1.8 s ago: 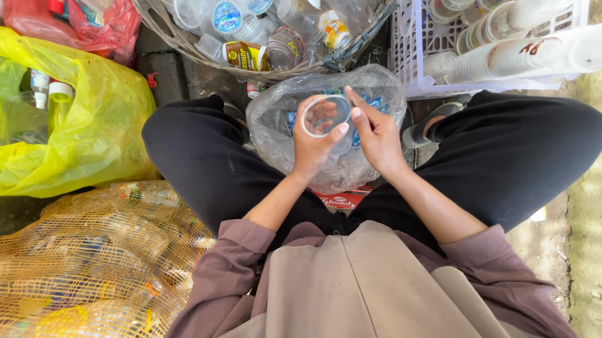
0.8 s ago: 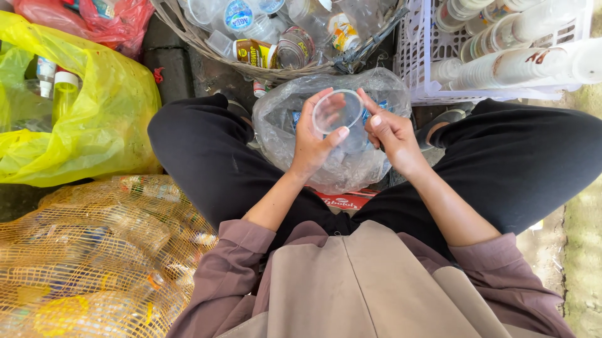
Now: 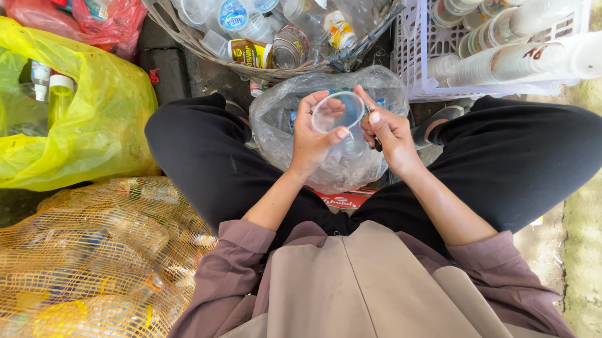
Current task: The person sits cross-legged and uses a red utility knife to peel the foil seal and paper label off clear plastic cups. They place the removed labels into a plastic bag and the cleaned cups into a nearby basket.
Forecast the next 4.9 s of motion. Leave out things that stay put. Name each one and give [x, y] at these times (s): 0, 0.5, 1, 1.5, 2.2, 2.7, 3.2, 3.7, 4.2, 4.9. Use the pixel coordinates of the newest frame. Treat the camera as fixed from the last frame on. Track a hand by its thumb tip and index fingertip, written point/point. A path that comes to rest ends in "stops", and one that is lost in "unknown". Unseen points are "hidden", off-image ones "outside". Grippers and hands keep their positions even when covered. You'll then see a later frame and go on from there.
clear plastic cup: [339, 115] [334, 118] [330, 110] [328, 112] [332, 116] [335, 116] [336, 123] [341, 127] [341, 128] [331, 113]
red utility knife: [375, 134] [366, 129] [363, 123] [359, 118] [365, 121] [370, 124] [370, 129] [388, 147] [386, 143] [383, 138]
left hand: [349, 133]/[326, 93] [355, 135]/[332, 94] [349, 133]/[322, 84] [350, 123]/[328, 91] [352, 134]/[332, 95] [350, 136]/[329, 93] [356, 146]/[339, 100] [362, 153]/[344, 106] [356, 156]/[335, 110] [355, 137]/[323, 92]
right hand: [373, 113]/[356, 94] [363, 123]/[351, 95] [363, 124]/[347, 123] [355, 123]/[351, 97] [364, 123]/[352, 102] [371, 117]/[353, 93] [370, 123]/[352, 103] [375, 113]/[357, 105] [373, 122]/[358, 97] [383, 110]/[364, 91]

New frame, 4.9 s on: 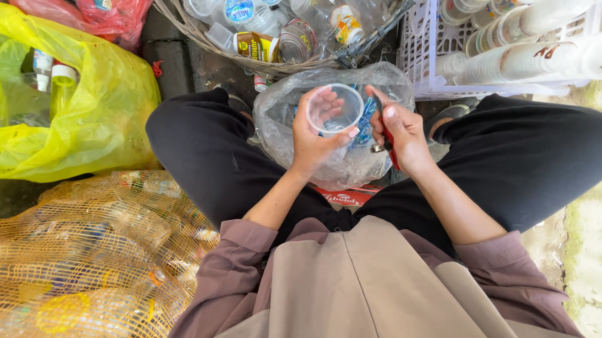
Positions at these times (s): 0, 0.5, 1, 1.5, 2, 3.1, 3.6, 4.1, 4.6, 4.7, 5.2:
clear plastic cup: [335, 110] [330, 112] [341, 118] [335, 114] [343, 130] [329, 109] [332, 109] [331, 111] [337, 116] [344, 123] [330, 111]
red utility knife: [388, 136] [367, 128] [369, 124] [370, 121] [369, 120] [367, 129] [375, 120] [368, 125] [374, 124] [375, 118] [372, 126]
left hand: [359, 134]/[327, 89] [358, 131]/[317, 87] [369, 141]/[328, 93] [359, 139]/[335, 89] [355, 158]/[349, 111] [363, 129]/[315, 89] [363, 128]/[324, 88] [361, 130]/[324, 88] [363, 140]/[332, 92] [369, 149]/[340, 98] [358, 131]/[323, 88]
right hand: [388, 108]/[369, 89] [368, 132]/[358, 101] [375, 117]/[365, 91] [372, 124]/[360, 99] [373, 125]/[356, 105] [368, 130]/[359, 97] [373, 122]/[365, 98] [369, 127]/[358, 100] [374, 126]/[364, 95] [376, 120]/[364, 95] [373, 133]/[360, 108]

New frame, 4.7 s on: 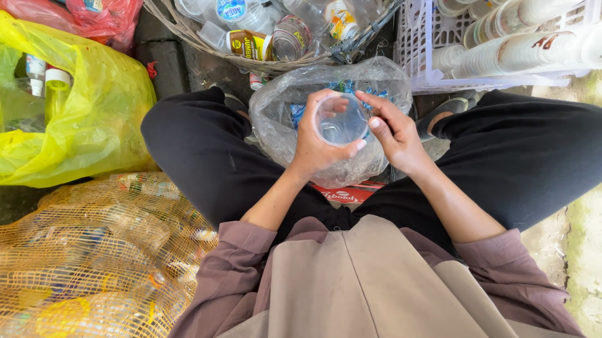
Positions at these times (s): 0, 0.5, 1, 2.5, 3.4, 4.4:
clear plastic cup: [340, 120] [325, 109] [335, 118] [330, 113] [328, 111] [348, 108]
red utility knife: [372, 115] [369, 122] [368, 123] [378, 140] [367, 135] [396, 118]
left hand: [366, 145]/[335, 95] [354, 128]/[318, 85] [359, 139]/[331, 92] [350, 134]/[332, 95] [333, 104]/[315, 94] [335, 101]/[343, 91]
right hand: [372, 116]/[359, 91] [370, 129]/[356, 105] [366, 123]/[355, 102] [374, 120]/[355, 98] [339, 148]/[344, 113] [373, 115]/[372, 89]

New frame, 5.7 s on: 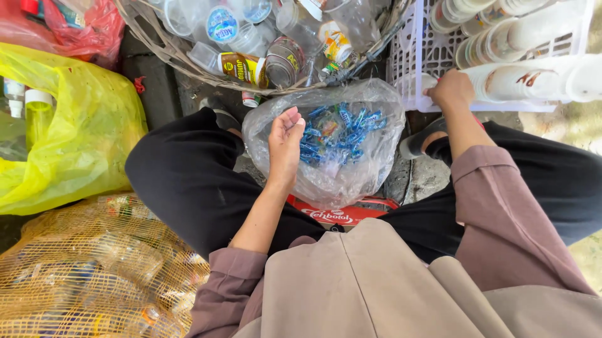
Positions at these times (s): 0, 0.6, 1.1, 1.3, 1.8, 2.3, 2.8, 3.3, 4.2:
red utility knife: hidden hidden [464, 105] [443, 100] [402, 67] [355, 52] [304, 32] [293, 35] [287, 23]
plastic cup with blue Aqua seal: [224, 26] [224, 26] [232, 16] [235, 15] [317, 44] [335, 104] [309, 91] [297, 90] [292, 81]
short stack of clear cups: [443, 58] [443, 58] [443, 58] [443, 58] [443, 58] [443, 58] [436, 62] [446, 60] [423, 63]
left hand: [302, 121]/[295, 109] [274, 69]/[273, 62] [247, 28]/outside [244, 29]/[217, 2] [318, 57]/[309, 20] [331, 121]/[343, 96] [317, 95]/[307, 58] [306, 89]/[297, 58] [312, 85]/[287, 50]
right hand: [426, 96]/[449, 85] [432, 90]/[450, 84] [442, 110]/[443, 93] [426, 104]/[426, 96] [384, 31]/[384, 11] [367, 23]/[341, 26] [445, 35]/[444, 39] [440, 45]/[473, 32] [412, 55]/[429, 38]

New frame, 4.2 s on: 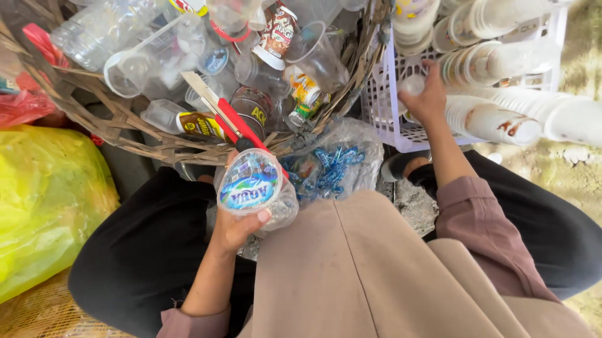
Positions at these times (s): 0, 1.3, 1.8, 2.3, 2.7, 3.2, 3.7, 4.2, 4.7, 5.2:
red utility knife: [235, 124] [217, 135] [227, 124] [243, 152] [332, 226] [310, 265] [315, 260] [320, 254] [326, 282] [320, 250]
plastic cup with blue Aqua seal: [254, 186] [236, 200] [247, 191] [260, 241] outside [239, 309] [252, 287] [264, 281] [275, 294] [280, 271]
short stack of clear cups: [412, 92] [410, 124] stops
tall stack of cups with yellow print: [414, 17] hidden hidden [425, 70] [427, 136] stops
left hand: [277, 217]/[241, 148] [259, 228]/[230, 155] [267, 226]/[229, 150] [276, 265]/[259, 181] [270, 331]/[270, 259] [273, 275]/[263, 240] [258, 247]/[248, 233] [298, 263]/[276, 227] [314, 272]/[277, 231] [307, 242]/[275, 217]

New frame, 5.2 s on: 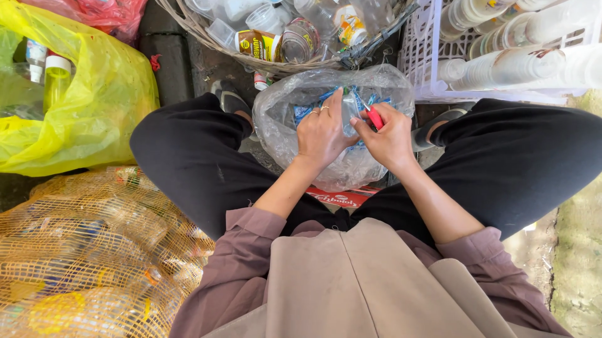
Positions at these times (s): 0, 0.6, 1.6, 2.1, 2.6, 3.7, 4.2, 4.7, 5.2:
red utility knife: [373, 116] [381, 117] [405, 147] [395, 145] [414, 146] [409, 149] [367, 132] [367, 137] [390, 144]
plastic cup with blue Aqua seal: [346, 111] [346, 113] [334, 118] [335, 123] [333, 116] [339, 118] [340, 118] [339, 122] [334, 126]
left hand: [357, 128]/[340, 91] [363, 149]/[342, 94] [343, 135]/[338, 94] [344, 132]/[341, 99] [347, 135]/[335, 95] [351, 140]/[343, 103] [356, 138]/[332, 104] [353, 140]/[330, 119] [344, 141]/[332, 130]
right hand: [352, 123]/[360, 120] [384, 110]/[379, 128] [368, 139]/[375, 134] [365, 145]/[353, 125] [364, 141]/[351, 117] [365, 134]/[353, 119] [366, 136]/[354, 125] [358, 138]/[350, 135] [357, 139]/[350, 134]

